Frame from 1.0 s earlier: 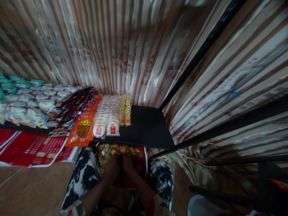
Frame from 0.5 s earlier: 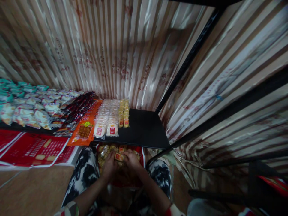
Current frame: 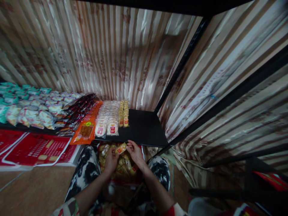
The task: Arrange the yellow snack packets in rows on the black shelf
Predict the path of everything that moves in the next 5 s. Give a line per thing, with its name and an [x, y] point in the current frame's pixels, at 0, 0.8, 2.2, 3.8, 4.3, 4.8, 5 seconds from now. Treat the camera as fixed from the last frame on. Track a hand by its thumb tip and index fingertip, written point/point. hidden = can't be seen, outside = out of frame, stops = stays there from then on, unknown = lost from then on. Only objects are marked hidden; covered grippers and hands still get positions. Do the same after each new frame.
yellow snack packet with red label: [122, 149] [126, 132] [121, 125] stops
left hand: [117, 153]/[116, 150] [122, 144]/[121, 137] [123, 133]/[122, 129] unknown
right hand: [127, 148]/[127, 141] [128, 134]/[128, 128] [125, 131]/[122, 126] [125, 150]/[122, 148] [124, 151]/[122, 149] [126, 151]/[123, 149] [126, 150]/[123, 147]

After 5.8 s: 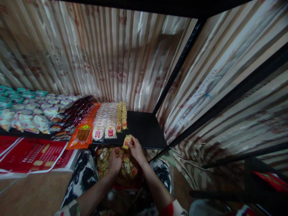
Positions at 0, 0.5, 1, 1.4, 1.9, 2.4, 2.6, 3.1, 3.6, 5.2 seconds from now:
yellow snack packet with red label: [127, 142] [126, 130] [125, 128] stops
yellow snack packet with red label: hidden hidden hidden hidden hidden hidden [111, 175] [111, 178] [119, 164] hidden
left hand: [120, 154]/[119, 149] [124, 145]/[126, 138] [124, 142]/[127, 135] [124, 141]/[127, 134] [121, 143]/[126, 139] [108, 165]/[112, 164] [106, 176]/[109, 174] [109, 177]/[112, 175] [117, 164]/[118, 164] unknown
right hand: [129, 143]/[128, 136] [128, 131]/[128, 126] [127, 130]/[127, 123] [127, 129]/[127, 123] [127, 130]/[128, 125] [121, 160]/[118, 159] [116, 174]/[113, 173] [116, 178]/[113, 176] [118, 165]/[119, 164] unknown

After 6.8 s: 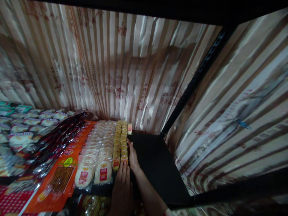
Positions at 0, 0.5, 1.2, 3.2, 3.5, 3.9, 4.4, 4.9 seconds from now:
left hand: [127, 182]/[129, 167] [128, 182]/[130, 168] [135, 185]/[132, 173] unknown
right hand: [132, 142]/[127, 138] [132, 141]/[126, 137] [131, 135]/[125, 133] outside outside outside outside outside

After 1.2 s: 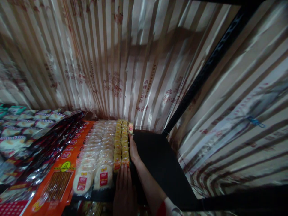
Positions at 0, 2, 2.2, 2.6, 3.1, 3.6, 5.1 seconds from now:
right hand: [132, 136]/[126, 134] outside outside outside outside outside outside

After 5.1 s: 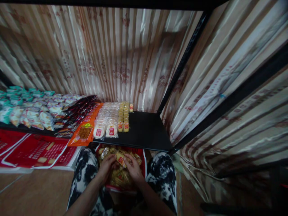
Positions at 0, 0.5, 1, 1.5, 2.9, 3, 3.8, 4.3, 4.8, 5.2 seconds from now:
yellow snack packet with red label: [121, 159] [129, 145] [140, 132] [138, 118] [132, 109] stops
left hand: [118, 158]/[118, 157] [126, 140]/[127, 141] [137, 134]/[136, 133] [141, 123]/[139, 121] unknown
right hand: [124, 159]/[122, 157] [133, 146]/[132, 143] [143, 132]/[143, 131] [139, 116]/[140, 115] [132, 109]/[133, 107] [132, 109]/[132, 108] [135, 131]/[134, 130] [123, 166]/[119, 164] [118, 176]/[116, 171] [122, 168]/[123, 166]

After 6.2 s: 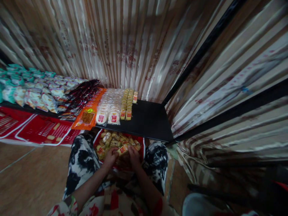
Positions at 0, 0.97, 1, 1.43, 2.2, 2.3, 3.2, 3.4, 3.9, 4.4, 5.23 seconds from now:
yellow snack packet with red label: [123, 150] [123, 156] [123, 157] [122, 155] [135, 138] [138, 134] [139, 102] [137, 99] [137, 98] [137, 98] [135, 99]
left hand: [117, 154]/[119, 150] [119, 158]/[118, 156] [119, 158]/[118, 157] [116, 157]/[118, 154] [129, 143]/[129, 140] [132, 139]/[132, 137] [140, 111]/[139, 108] [139, 107]/[137, 106] [139, 105]/[137, 104] [138, 106]/[137, 104] [138, 127]/[139, 122]
right hand: [129, 146]/[127, 150] [126, 152]/[126, 152] [125, 152]/[126, 153] [125, 152]/[125, 153] [134, 140]/[136, 135] [138, 136]/[139, 132] [140, 106]/[141, 103] [138, 103]/[139, 100] [138, 102]/[139, 100] [138, 103]/[137, 100] [138, 122]/[136, 118]

